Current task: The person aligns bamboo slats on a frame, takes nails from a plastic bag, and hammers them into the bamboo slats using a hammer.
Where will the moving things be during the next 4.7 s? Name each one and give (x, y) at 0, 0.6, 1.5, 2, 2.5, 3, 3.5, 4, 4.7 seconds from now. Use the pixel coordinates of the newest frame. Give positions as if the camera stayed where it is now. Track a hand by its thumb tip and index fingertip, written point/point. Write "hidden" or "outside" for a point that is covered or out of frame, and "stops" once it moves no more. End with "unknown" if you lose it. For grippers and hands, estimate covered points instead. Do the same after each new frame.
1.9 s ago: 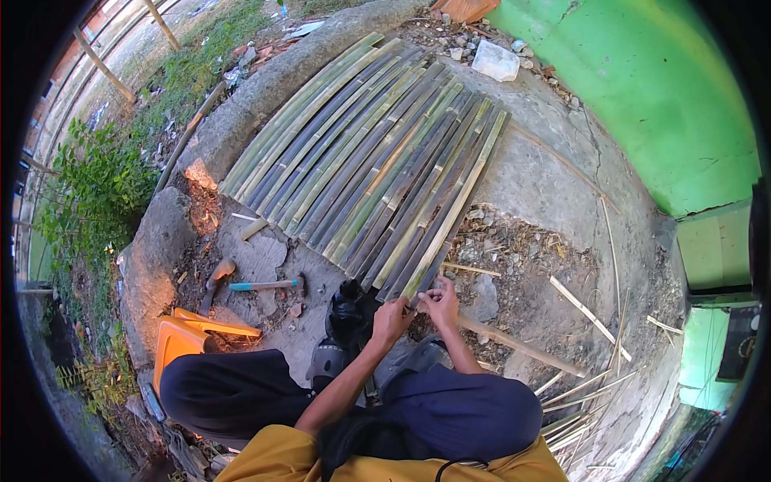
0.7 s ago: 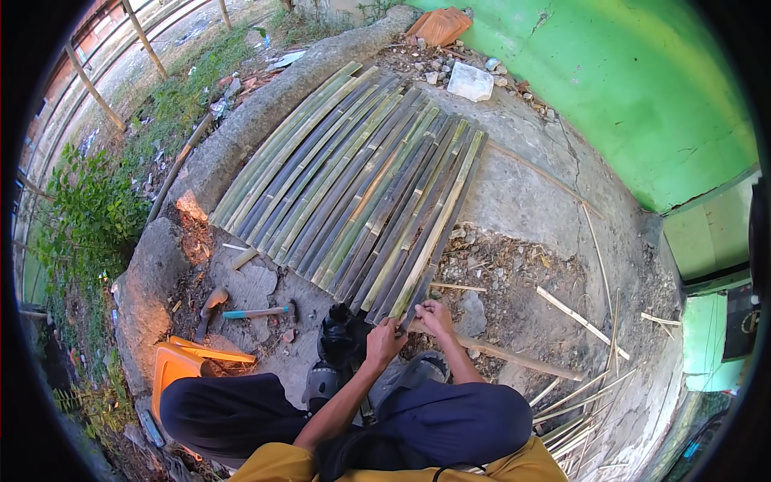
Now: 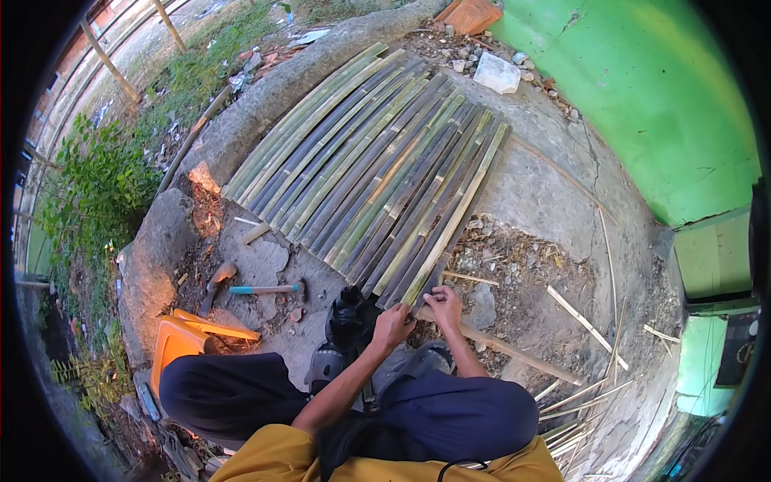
left hand: (414, 319)/(408, 309) (417, 319)/(410, 308) (283, 297)/(274, 294) (281, 294)/(278, 291) (287, 295)/(284, 294) (264, 259)/(251, 256) (299, 287)/(297, 280) (298, 275)/(293, 268) (300, 263)/(289, 246)
right hand: (424, 292)/(433, 287) (429, 291)/(436, 285) (356, 309)/(348, 300) (362, 312)/(365, 308) (361, 312)/(360, 311) (352, 315)/(347, 310) (362, 329)/(357, 323) (357, 314)/(355, 312) (347, 319)/(347, 317)

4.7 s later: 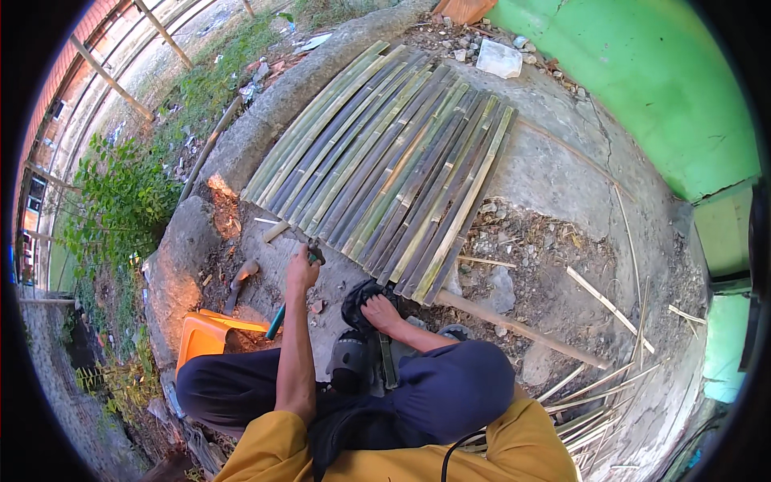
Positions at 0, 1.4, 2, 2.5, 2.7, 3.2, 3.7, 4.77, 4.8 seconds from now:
hammer with teal handle: (289, 299) (309, 320) (312, 307) (283, 287) (319, 271) (404, 277) (415, 274) (483, 303) (482, 306)
small metal nail: hidden hidden hidden hidden (441, 287) (452, 280) (453, 271) (441, 259) (440, 262)
left hand: (316, 259)/(304, 243) (351, 299)/(336, 277) (350, 286)/(331, 273) (316, 244)/(307, 238) (357, 235)/(348, 230) (431, 265)/(426, 258) (450, 278)/(445, 267) (444, 258)/(445, 256) (443, 264)/(443, 261)
right hand: (365, 310)/(365, 309) (369, 299)/(373, 302) (375, 294)/(378, 296) (435, 278)/(437, 272) (439, 286)/(440, 284) (455, 278)/(455, 271) (459, 270)/(460, 263) (488, 257)/(486, 254) (481, 262)/(482, 256)

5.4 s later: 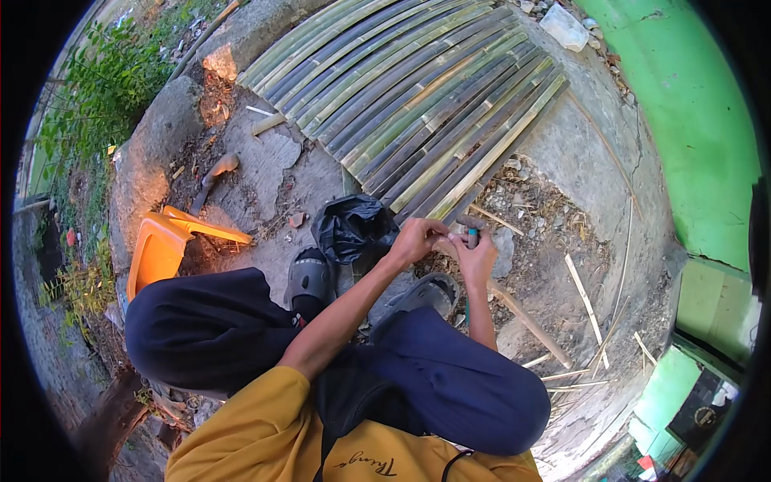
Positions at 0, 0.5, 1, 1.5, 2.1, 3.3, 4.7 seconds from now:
hammer with teal handle: (469, 265) (460, 250) (455, 248) (456, 244) (455, 249) (453, 247) (457, 269)
left hand: (439, 232)/(445, 225) (414, 209)/(425, 194) (427, 251)/(429, 232) (425, 249)/(430, 235) (426, 247)/(429, 229) (436, 238)/(436, 228) (435, 235)/(434, 230)
right hand: (453, 232)/(466, 219) (445, 227)/(460, 218) (440, 230)/(455, 220) (440, 232)/(456, 222) (443, 230)/(457, 222) (436, 232)/(451, 220) (452, 232)/(457, 220)

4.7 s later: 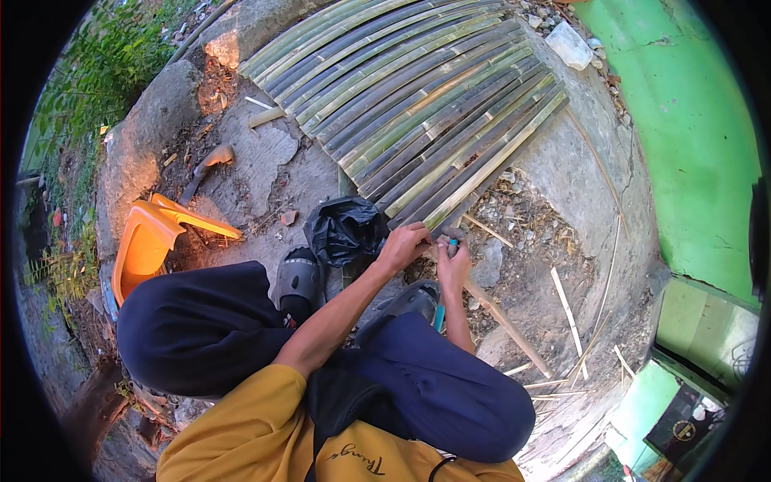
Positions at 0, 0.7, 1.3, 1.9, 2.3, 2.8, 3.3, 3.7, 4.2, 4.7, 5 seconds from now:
hammer with teal handle: (447, 277) (446, 279) (446, 275) (445, 276) (454, 281) (443, 280) (451, 280) (445, 277) (465, 300) stops
right hand: (444, 240)/(450, 229) (433, 241)/(450, 232) (431, 241)/(450, 229) (429, 241)/(448, 230) (449, 247)/(454, 244) (438, 258)/(446, 251) (439, 256)/(448, 248) (441, 253)/(446, 247) (450, 272)/(471, 263) (446, 271)/(464, 261) (444, 271)/(460, 260)

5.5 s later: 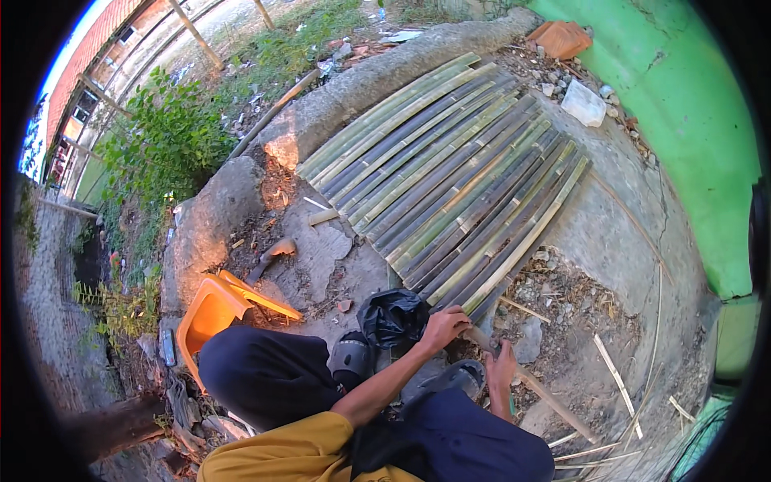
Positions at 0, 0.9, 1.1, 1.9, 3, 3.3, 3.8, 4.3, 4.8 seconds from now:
hammer with teal handle: (504, 376) (502, 362) (504, 360) (501, 344) (498, 331) (503, 333) (519, 321) (519, 335) (521, 359)
pale bamboo slat: (538, 229) (572, 270) (572, 270) (530, 235) (526, 237) (522, 237) (526, 237) stops
small metal nail: hidden (481, 408) outside hidden hidden hidden hidden hidden hidden
left hand: (470, 322)/(469, 318) (491, 389)/(491, 382) (484, 440)/(480, 442) (385, 250)/(390, 249) (375, 244)/(380, 243) (378, 245)/(383, 244) (376, 246)/(381, 244) (382, 248)/(387, 247) (431, 273)/(432, 269)
right hand: (487, 351)/(501, 338) (504, 343)/(512, 346) (497, 333)/(508, 335) (487, 306)/(504, 304) (487, 294)/(494, 289) (497, 308)/(507, 302) (509, 298)/(523, 296) (506, 314)/(518, 307) (516, 324)/(525, 319)

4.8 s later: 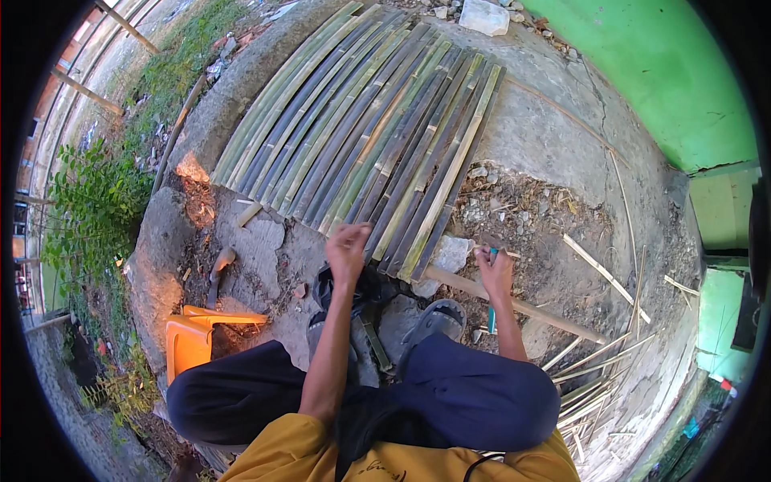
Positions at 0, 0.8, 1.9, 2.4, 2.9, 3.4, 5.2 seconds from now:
hammer with teal handle: (493, 283) (452, 273) (444, 272) (442, 272) (475, 294) (449, 295) (448, 296)
pale bamboo slat: (458, 163) (461, 154) (466, 149) (463, 152) stops
left hand: (365, 229)/(364, 225) (424, 264)/(423, 259) (421, 269)/(421, 246) (425, 271)/(420, 264) stops
right hand: (474, 249)/(482, 242) (428, 261)/(438, 245) (426, 263)/(437, 247) (428, 263)/(436, 249) (463, 274)/(462, 269) (439, 287)/(443, 279) (439, 285)/(443, 285)

